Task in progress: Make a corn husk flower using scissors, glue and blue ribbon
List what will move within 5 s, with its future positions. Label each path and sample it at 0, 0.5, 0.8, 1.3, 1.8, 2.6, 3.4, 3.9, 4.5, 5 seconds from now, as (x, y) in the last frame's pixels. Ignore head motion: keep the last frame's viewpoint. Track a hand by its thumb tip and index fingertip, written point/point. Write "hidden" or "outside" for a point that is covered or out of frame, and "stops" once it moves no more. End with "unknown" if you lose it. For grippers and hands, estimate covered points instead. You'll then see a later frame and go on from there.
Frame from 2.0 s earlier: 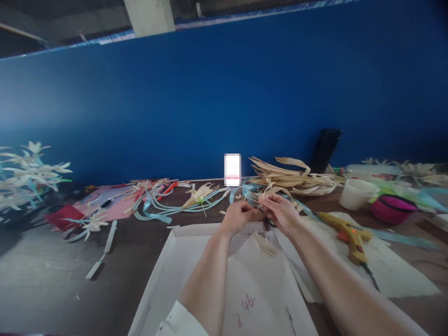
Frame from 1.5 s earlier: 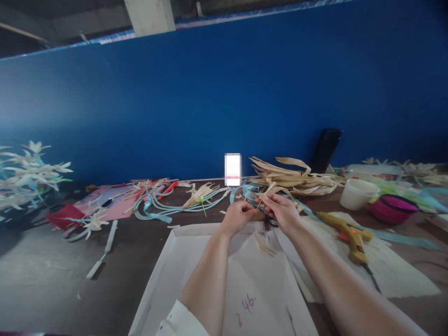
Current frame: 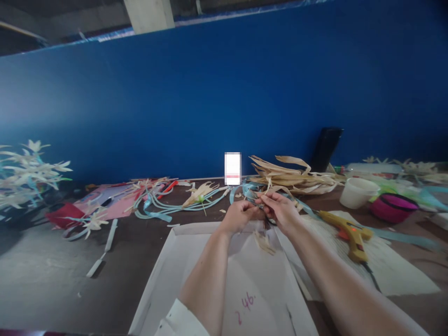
small corn husk strip bundle: (265, 197) (265, 197) (266, 197) (264, 197) (261, 200) (259, 199) (256, 199) (255, 199) (255, 200) (255, 204)
left hand: (258, 208)/(256, 213) (262, 208)/(260, 215) (267, 217)/(262, 216) (263, 211)/(262, 218) (262, 215)/(263, 216) (256, 205)/(259, 205) (251, 204)/(255, 204) (250, 202)/(251, 204) (255, 198)/(253, 205) (257, 199)/(252, 208)
right hand: (260, 195)/(258, 194) (261, 196)/(260, 197) (262, 196)/(262, 198) (261, 196)/(259, 196) (260, 197)/(256, 195) (260, 201)/(257, 194) (257, 202)/(256, 202) (257, 204)/(256, 203) (259, 200)/(255, 199) (256, 202)/(255, 205)

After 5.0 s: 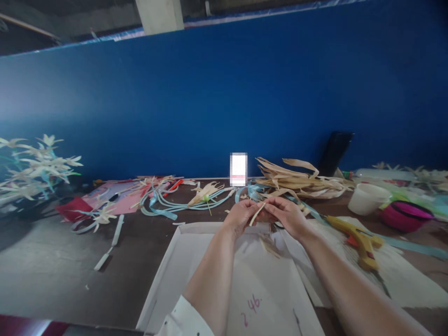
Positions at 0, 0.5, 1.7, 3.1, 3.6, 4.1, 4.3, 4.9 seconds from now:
left hand: (265, 201)/(260, 210) (262, 201)/(261, 202) (260, 203)/(263, 201) (259, 199)/(259, 203) (254, 203)/(254, 204) (256, 200)/(255, 200) stops

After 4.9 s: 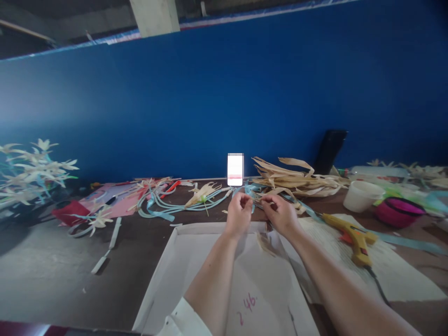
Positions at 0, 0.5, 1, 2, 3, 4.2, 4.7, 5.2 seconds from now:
left hand: (251, 200)/(251, 200) (239, 201)/(244, 190) (253, 203)/(257, 204) (251, 200)/(251, 202) (253, 201)/(253, 202) (256, 203)/(258, 200) (254, 205)/(255, 204) (253, 203)/(255, 203)

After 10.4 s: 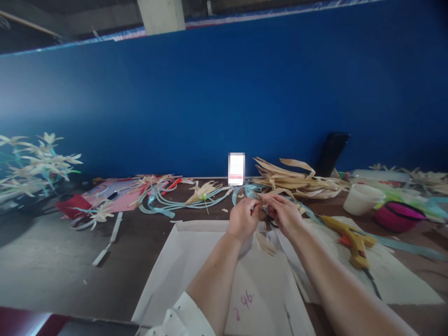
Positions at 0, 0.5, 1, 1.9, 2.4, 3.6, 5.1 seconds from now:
left hand: (260, 205)/(263, 206) (264, 205)/(265, 211) (267, 208)/(266, 217) (264, 205)/(264, 213) (264, 205)/(263, 211) (265, 205)/(265, 205) (258, 200)/(258, 199)
right hand: (264, 196)/(262, 196) (268, 195)/(267, 195) (270, 192)/(268, 197) (272, 192)/(271, 195) (272, 192)/(272, 195) (270, 193)/(269, 194) (274, 191)/(273, 192)

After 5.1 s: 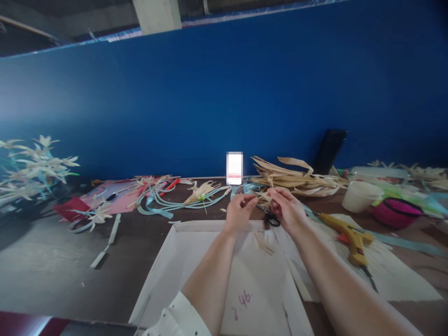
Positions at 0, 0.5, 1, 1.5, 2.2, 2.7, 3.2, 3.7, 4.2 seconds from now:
left hand: (255, 199)/(256, 198) (255, 199)/(258, 204) (256, 198)/(258, 204) (254, 198)/(257, 207) (256, 198)/(259, 206) (256, 199)/(259, 207) (261, 204)/(258, 208) (266, 209)/(258, 210) (269, 214)/(258, 211)

